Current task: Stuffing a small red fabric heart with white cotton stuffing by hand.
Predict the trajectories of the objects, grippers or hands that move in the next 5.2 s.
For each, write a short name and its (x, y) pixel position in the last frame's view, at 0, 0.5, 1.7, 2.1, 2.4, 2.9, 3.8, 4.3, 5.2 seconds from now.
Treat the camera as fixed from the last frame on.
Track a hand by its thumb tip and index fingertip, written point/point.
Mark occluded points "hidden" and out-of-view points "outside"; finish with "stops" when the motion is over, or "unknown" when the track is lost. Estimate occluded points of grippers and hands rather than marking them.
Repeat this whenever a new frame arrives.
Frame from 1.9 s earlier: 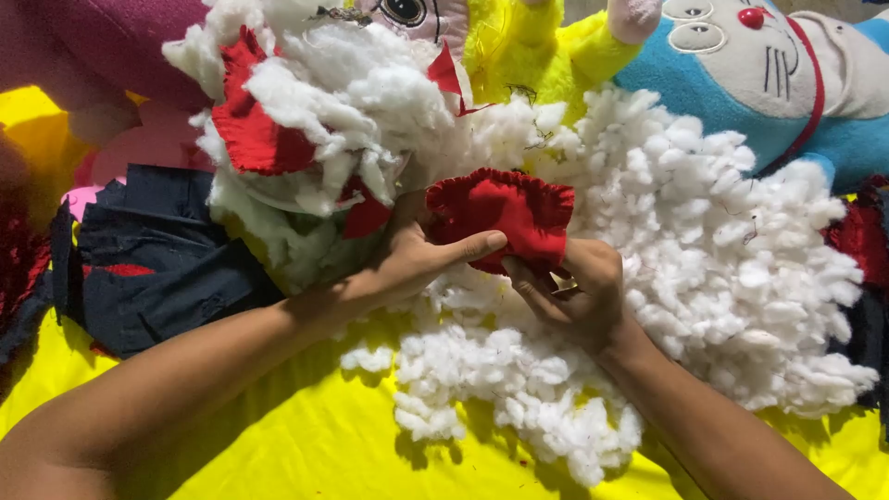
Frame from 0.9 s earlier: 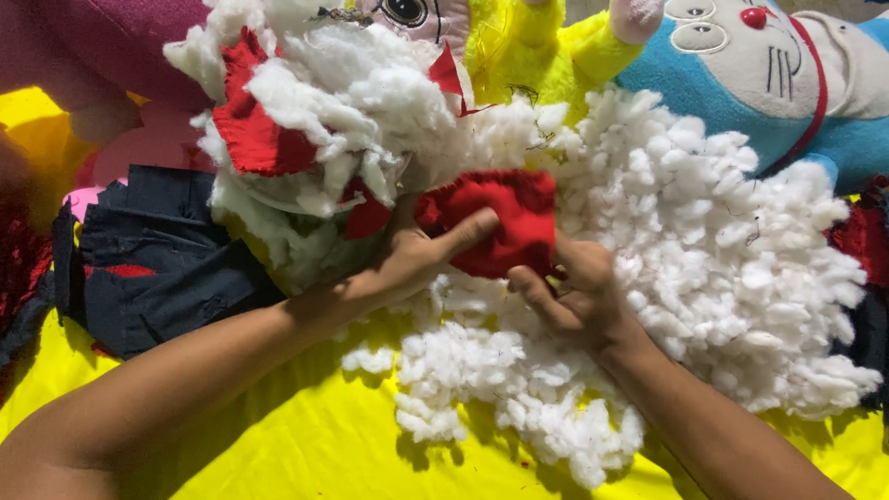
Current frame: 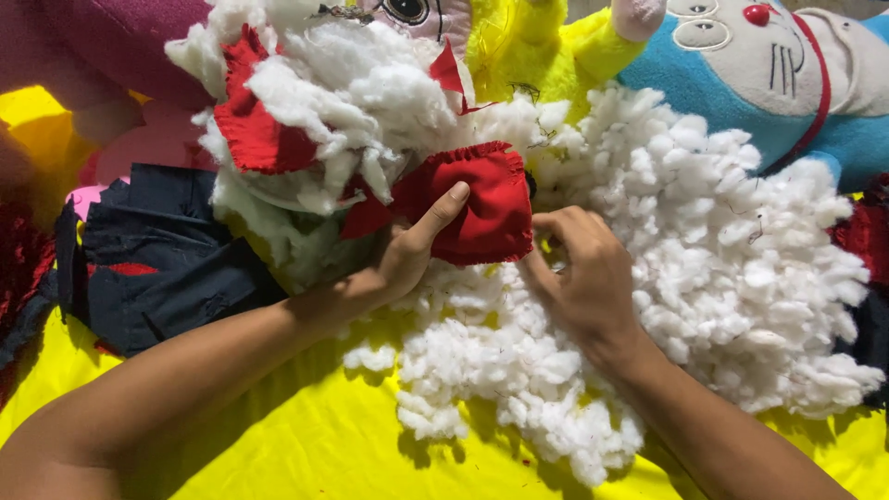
small red fabric heart pouch: (469, 203) (474, 215) (494, 249) (480, 232) (478, 228) (476, 231) (481, 242) (483, 219) (482, 220)
white cotton tuft: hidden hidden hidden (577, 229) (589, 247) (530, 266) hidden hidden hidden
left hand: (484, 179)/(481, 189) (482, 196)/(485, 185) (496, 232)/(507, 226) (482, 215)/(498, 211) (484, 209)/(503, 205) (481, 208)/(501, 196) (498, 203)/(514, 209) (506, 212)/(510, 228) (518, 235)/(512, 219)
right hand: (523, 240)/(524, 231) (581, 222)/(609, 228) (526, 243)/(566, 230) (564, 228)/(576, 224) (583, 234)/(602, 241) (522, 268)/(536, 260) (520, 257)/(523, 251) (554, 237)/(580, 231) (528, 244)/(542, 222)

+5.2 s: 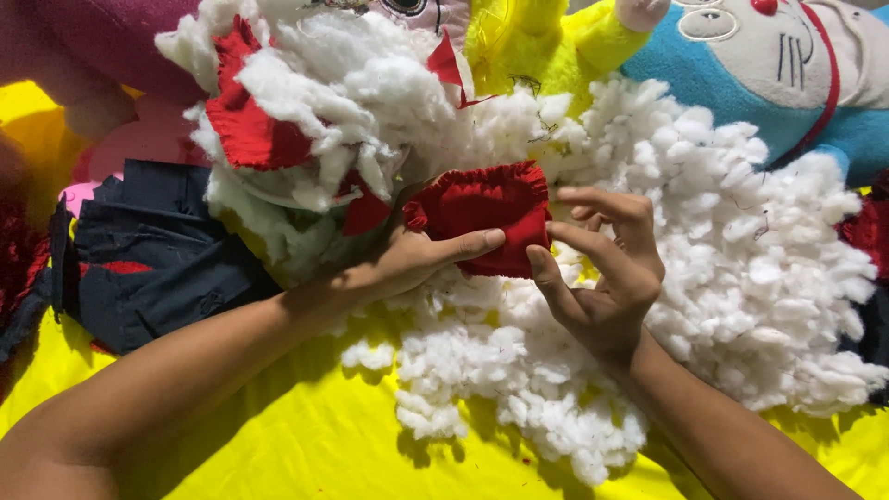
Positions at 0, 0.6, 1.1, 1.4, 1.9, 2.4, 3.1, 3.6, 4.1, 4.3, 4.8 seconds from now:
small red fabric heart pouch: (482, 218) (487, 227) (487, 225) (490, 231) (491, 229) (488, 240) (491, 238) (491, 248) (484, 231) stops
left hand: (519, 233)/(513, 216) (513, 248)/(505, 195) (514, 246)/(509, 211) (530, 261)/(512, 207) (481, 208)/(503, 205) (473, 204)/(439, 247) (474, 194)/(459, 237) (496, 232)/(492, 241) (482, 215)/(485, 197) (485, 217)/(480, 192) (487, 212)/(488, 229)
right hand: (528, 243)/(543, 221) (507, 262)/(517, 234) (500, 275)/(505, 249) (497, 281)/(496, 233) (503, 275)/(493, 234) (498, 287)/(484, 264) (504, 286)/(503, 256) (497, 291)/(495, 280) (500, 277)/(508, 251) (491, 285)/(491, 254) (483, 275)/(500, 268)

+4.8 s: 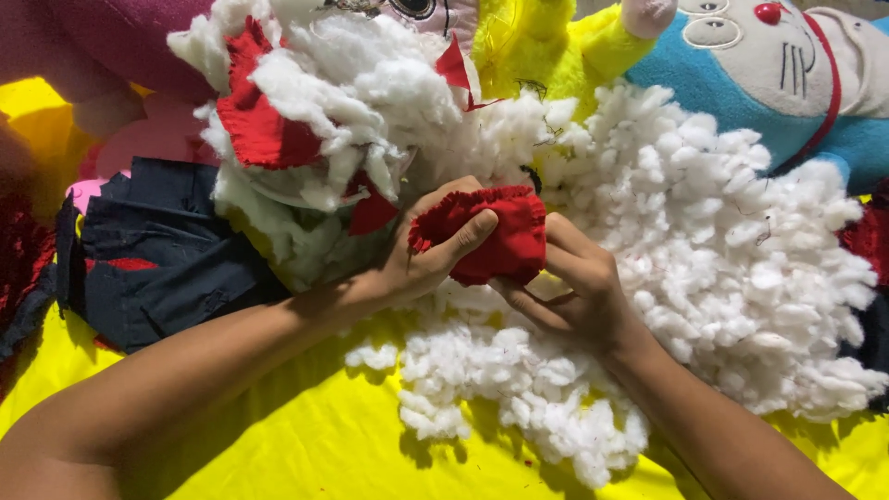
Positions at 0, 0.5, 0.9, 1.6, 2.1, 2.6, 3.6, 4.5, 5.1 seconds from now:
small red fabric heart pouch: (483, 233) (488, 226) (478, 213) (468, 214) (492, 242) (480, 206) (478, 227) (479, 219) (478, 218)
white cotton tuft: hidden hidden hidden hidden hidden (570, 223) (537, 241) hidden hidden
left hand: (492, 213)/(492, 229) (509, 242)/(505, 194) (495, 187)/(502, 183) (463, 168)/(491, 168) (486, 218)/(500, 219) (472, 190)/(502, 166) (475, 203)/(491, 205) (517, 221)/(506, 238) (512, 219)/(511, 219)
right hand: (487, 275)/(504, 268) (489, 260)/(500, 258) (566, 241)/(552, 237) (544, 221)/(543, 220) (541, 234)/(541, 225) (580, 229)/(578, 223) (524, 256)/(529, 253) (522, 246)/(542, 234) (533, 239)/(547, 237)

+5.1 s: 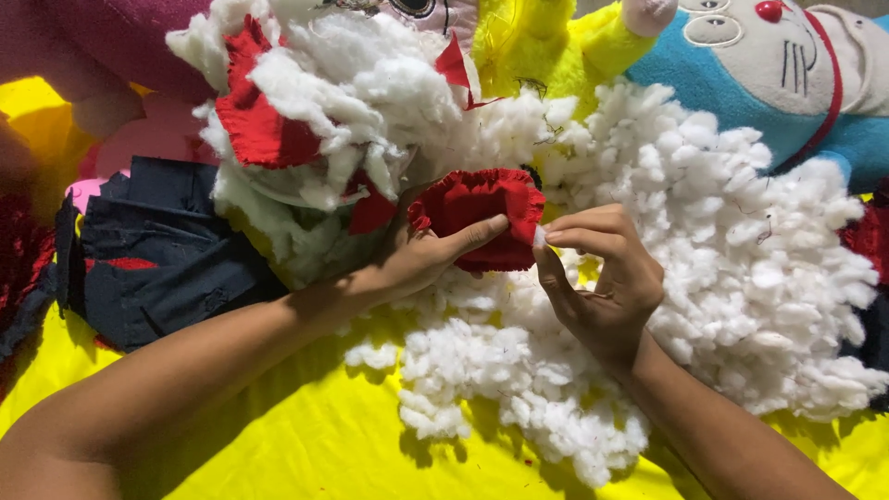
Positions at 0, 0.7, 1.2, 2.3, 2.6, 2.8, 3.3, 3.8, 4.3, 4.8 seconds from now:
small red fabric heart pouch: (479, 218) (479, 218) (478, 223) (482, 224) (484, 223) (488, 224) (485, 221) (491, 233) (491, 230) (492, 246)
left hand: (513, 219)/(512, 219) (515, 223)/(514, 207) (504, 219)/(506, 193) (511, 221)/(517, 209) (521, 217)/(527, 210) (514, 216)/(519, 202) (506, 209)/(513, 204) (505, 237)/(502, 215) (502, 236)/(494, 204) (513, 254)/(507, 248)
right hand: (534, 240)/(548, 238) (539, 242)/(531, 239) (525, 244)/(528, 237) (528, 246)/(528, 239) (510, 271)/(505, 214) (508, 272)/(509, 223) (509, 279)/(512, 245) (491, 290)/(490, 235) (505, 280)/(516, 262) (495, 303)/(485, 265)

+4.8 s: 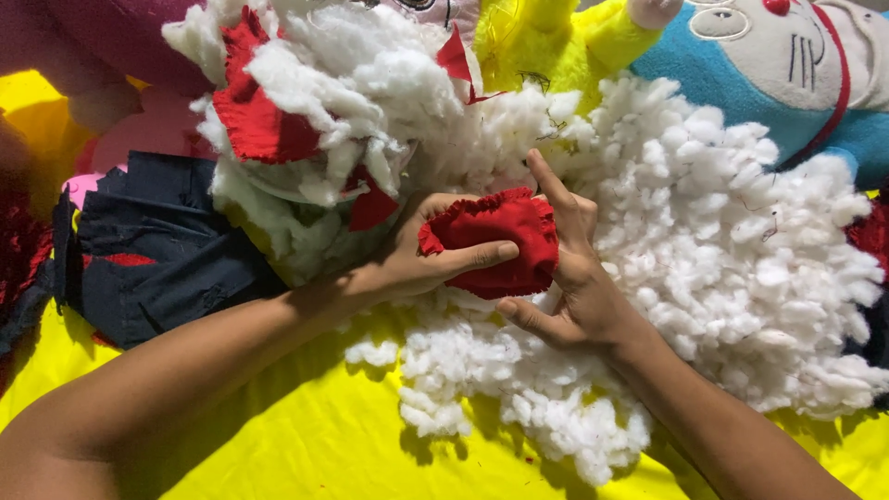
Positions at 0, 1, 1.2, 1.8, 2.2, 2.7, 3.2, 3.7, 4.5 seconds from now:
small red fabric heart pouch: (493, 242) (486, 226) (488, 225) (485, 230) (514, 208) (510, 218) (504, 211) (504, 211) (514, 206)
left hand: (515, 250)/(508, 244) (504, 228)/(506, 218) (503, 225)/(508, 216) (503, 225)/(499, 223) (508, 236)/(504, 219) (528, 238)/(507, 211) (497, 215)/(496, 200) (507, 221)/(505, 205) (502, 219)/(504, 198)
right hand: (496, 299)/(486, 261) (499, 272)/(506, 244) (502, 269)/(513, 245) (503, 271)/(496, 253) (537, 239)/(541, 229) (519, 241)/(524, 225) (513, 245)/(519, 234) (504, 247)/(513, 240) (510, 247)/(530, 233)

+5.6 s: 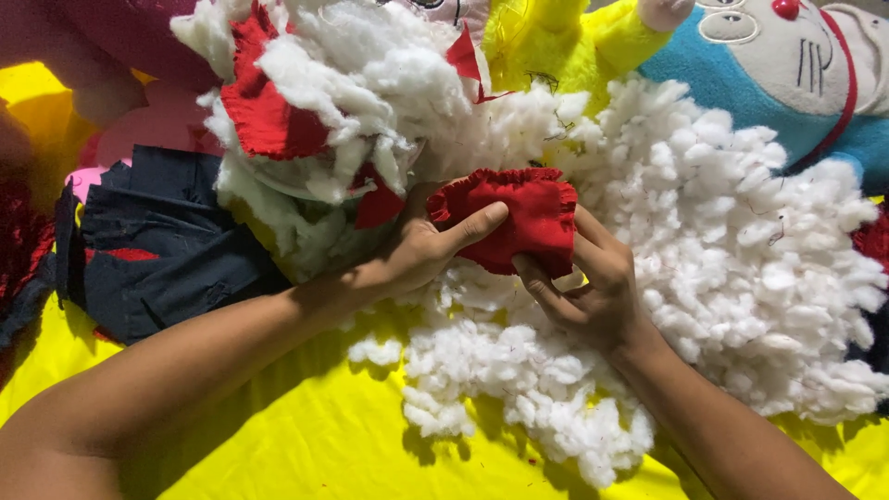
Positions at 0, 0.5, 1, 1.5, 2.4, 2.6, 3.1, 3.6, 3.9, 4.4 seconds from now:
small red fabric heart pouch: (508, 221) (508, 220) (507, 227) (499, 222) (495, 182) (493, 182) (508, 224) (512, 239) stops
left hand: (511, 218)/(521, 214) (509, 214)/(521, 203) (510, 223)/(516, 201) (519, 216)/(518, 206) (477, 158)/(475, 137) (500, 161)/(495, 147) (544, 239)/(518, 210) (507, 267)/(509, 239) (513, 247)/(505, 232) (519, 255)/(509, 242)
right hand: (512, 247)/(522, 245) (517, 253)/(535, 259) (512, 264)/(541, 283) (507, 258)/(535, 281) (514, 240)/(530, 228) (538, 223)/(555, 196) (567, 213)/(573, 199) (541, 229)/(553, 235) (539, 231)/(550, 221) (533, 239)/(547, 220)

